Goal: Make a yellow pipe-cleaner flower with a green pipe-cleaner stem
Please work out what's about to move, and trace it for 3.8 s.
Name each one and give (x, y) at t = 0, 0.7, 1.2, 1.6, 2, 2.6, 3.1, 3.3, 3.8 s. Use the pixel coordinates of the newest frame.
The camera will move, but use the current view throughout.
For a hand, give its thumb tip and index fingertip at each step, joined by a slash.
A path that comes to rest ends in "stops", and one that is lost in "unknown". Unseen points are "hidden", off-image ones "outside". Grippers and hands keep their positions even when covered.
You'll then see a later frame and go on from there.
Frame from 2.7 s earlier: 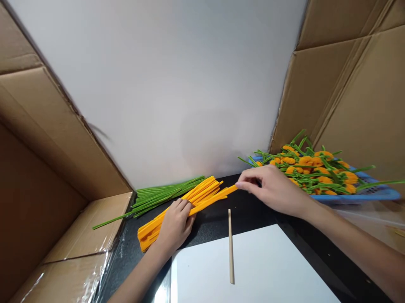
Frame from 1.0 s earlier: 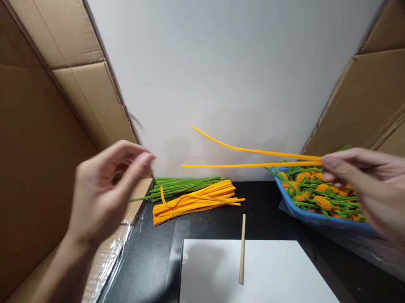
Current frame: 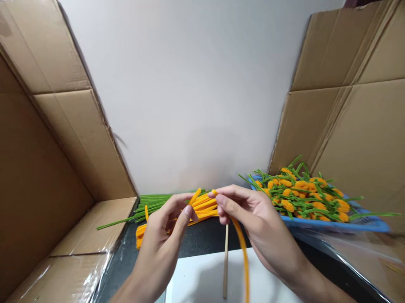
yellow pipe cleaner: (194, 199) (154, 289) outside outside outside outside outside outside outside
yellow pipe cleaner: (242, 244) (212, 217) (236, 263) outside outside outside outside outside outside
left hand: (195, 208)/(199, 202) (204, 218)/(200, 218) (209, 228)/(202, 223) outside/(217, 297) outside/(215, 290) outside/(208, 290) outside/(213, 295) outside/(215, 296) outside/(213, 296)
right hand: (214, 196)/(208, 194) (207, 212)/(199, 211) (207, 225)/(204, 224) outside outside/(214, 300) outside/(211, 300) outside/(215, 299) outside/(215, 296) outside

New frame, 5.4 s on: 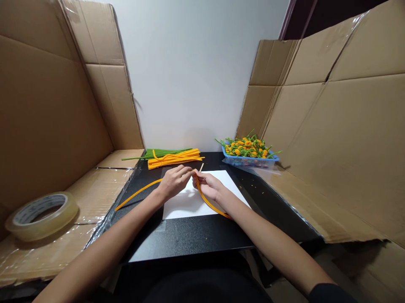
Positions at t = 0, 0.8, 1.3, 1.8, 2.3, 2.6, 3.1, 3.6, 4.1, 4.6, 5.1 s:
yellow pipe cleaner: (152, 183) (151, 185) (151, 182) (151, 182) (149, 188) (141, 204) (188, 173) (146, 194) (155, 173) stops
yellow pipe cleaner: hidden (213, 196) (228, 199) (245, 202) (243, 199) (246, 202) (241, 198) (241, 199) (242, 195) (248, 199) (239, 191)
left hand: (190, 174)/(196, 174) (191, 172)/(194, 168) (189, 174)/(196, 172) (191, 175)/(191, 173) (193, 175)/(194, 171) (194, 171)/(194, 163) (194, 174)/(197, 168) (191, 172)/(192, 170) (189, 173)/(191, 174) stops

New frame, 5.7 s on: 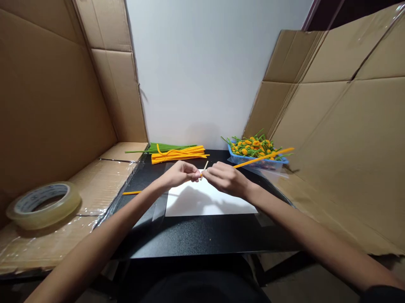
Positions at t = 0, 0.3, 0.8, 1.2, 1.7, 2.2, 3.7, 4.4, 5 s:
yellow pipe cleaner: (140, 193) (151, 166) (159, 169) (159, 184) (158, 162) (166, 176) (165, 176) (163, 178) (189, 172)
yellow pipe cleaner: (253, 161) (232, 189) (223, 182) (254, 174) (249, 198) (252, 189) (247, 190) (248, 193) (277, 199)
left hand: (201, 177)/(198, 181) (196, 174)/(200, 175) (198, 175)/(199, 177) (203, 178)/(200, 180) (199, 176)/(201, 179) (203, 177)/(204, 181) (199, 179)/(198, 182) (199, 187)/(199, 190) (163, 165)/(163, 171)
right hand: (206, 178)/(203, 179) (202, 172)/(204, 178) (204, 179)/(204, 181) (206, 179)/(204, 180) (206, 180)/(207, 184) (210, 181)/(207, 184) (204, 188)/(206, 184) (207, 192)/(210, 194) (218, 180)/(223, 184)

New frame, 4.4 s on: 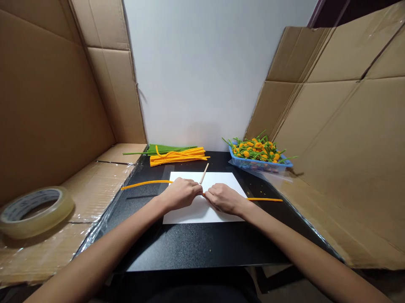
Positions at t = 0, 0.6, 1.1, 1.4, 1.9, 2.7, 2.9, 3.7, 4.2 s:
yellow pipe cleaner: (161, 182) (188, 175) (194, 178) (268, 202) (256, 199) (254, 197) (252, 193) (250, 190) (268, 200)
yellow pipe cleaner: (251, 199) (281, 205) (300, 209) (333, 223) (345, 227) (354, 228) (355, 230) (352, 227) (346, 219)
wooden stick: (204, 173) (204, 173) (204, 173) (204, 173) (199, 152) (211, 162) (212, 162) (203, 173) (225, 184)
left hand: (198, 192)/(199, 195) (162, 168)/(161, 174) (184, 176)/(180, 180) (196, 165)/(192, 170) (196, 164)/(195, 167) (203, 170)/(200, 170) (201, 170)/(199, 172) (198, 174)/(202, 175) (203, 175)/(203, 176)
right hand: (207, 196)/(210, 198) (219, 184)/(224, 187) (194, 182)/(191, 173) (206, 166)/(203, 166) (205, 170)/(202, 175) (201, 176)/(198, 180) (202, 176)/(199, 177) (203, 175)/(203, 177) (203, 173)/(205, 175)

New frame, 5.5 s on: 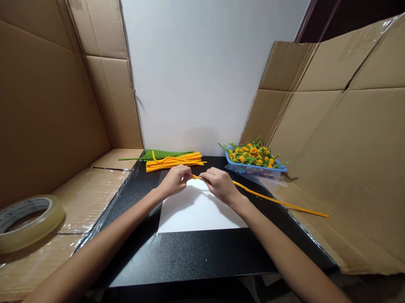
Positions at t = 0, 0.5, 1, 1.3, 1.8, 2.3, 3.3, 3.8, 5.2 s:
yellow pipe cleaner: (240, 186) (243, 192) (238, 181) (203, 180) (199, 175) (203, 176) (199, 184) (203, 182) (197, 175)
yellow pipe cleaner: (301, 209) (295, 204) (280, 196) (278, 197) (267, 189) (266, 196) (258, 195) (255, 192) (250, 189)
wooden stick: (198, 178) (214, 173) (200, 177) (222, 189) (203, 175) (220, 185) (207, 186) (209, 182) (202, 176)
left hand: (191, 178)/(192, 180) (193, 169)/(192, 170) (192, 175)/(193, 179) (200, 180)/(198, 180) (192, 174)/(192, 177) (200, 175)/(197, 175) (191, 185)/(194, 186) (206, 190)/(201, 183) (190, 174)/(190, 177)
right hand: (201, 178)/(199, 180) (200, 179)/(201, 187) (201, 178)/(202, 181) (207, 173)/(208, 179) (204, 175)/(204, 177) (204, 175)/(204, 185) (204, 176)/(206, 181) (206, 173)/(207, 177) (202, 175)/(203, 179)

